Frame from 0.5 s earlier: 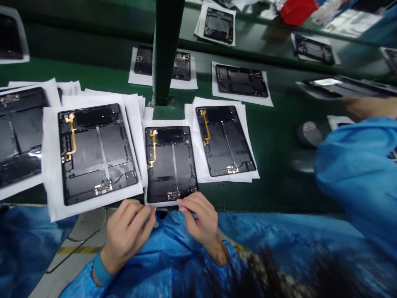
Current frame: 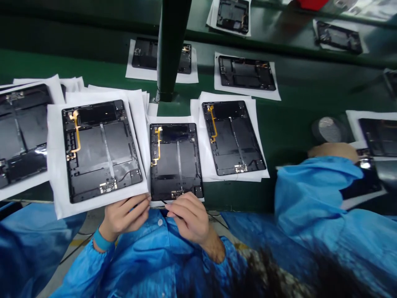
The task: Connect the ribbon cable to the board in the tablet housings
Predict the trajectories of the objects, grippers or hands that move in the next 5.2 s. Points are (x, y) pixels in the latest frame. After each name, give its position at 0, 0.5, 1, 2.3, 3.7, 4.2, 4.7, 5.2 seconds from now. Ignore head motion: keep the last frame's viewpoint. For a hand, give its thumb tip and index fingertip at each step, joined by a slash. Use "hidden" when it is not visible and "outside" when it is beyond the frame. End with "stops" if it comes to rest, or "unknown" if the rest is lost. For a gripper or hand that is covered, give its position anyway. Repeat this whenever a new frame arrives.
left hand: (146, 207)/(148, 201) (145, 207)/(144, 201) (144, 205)/(145, 200) (150, 205)/(154, 203) (144, 198)/(147, 194) (142, 196)/(147, 195) stops
right hand: (171, 212)/(166, 209) (163, 200)/(159, 198) (168, 201)/(161, 204) (169, 200)/(162, 201) (159, 195)/(156, 199) (157, 194)/(156, 197) stops

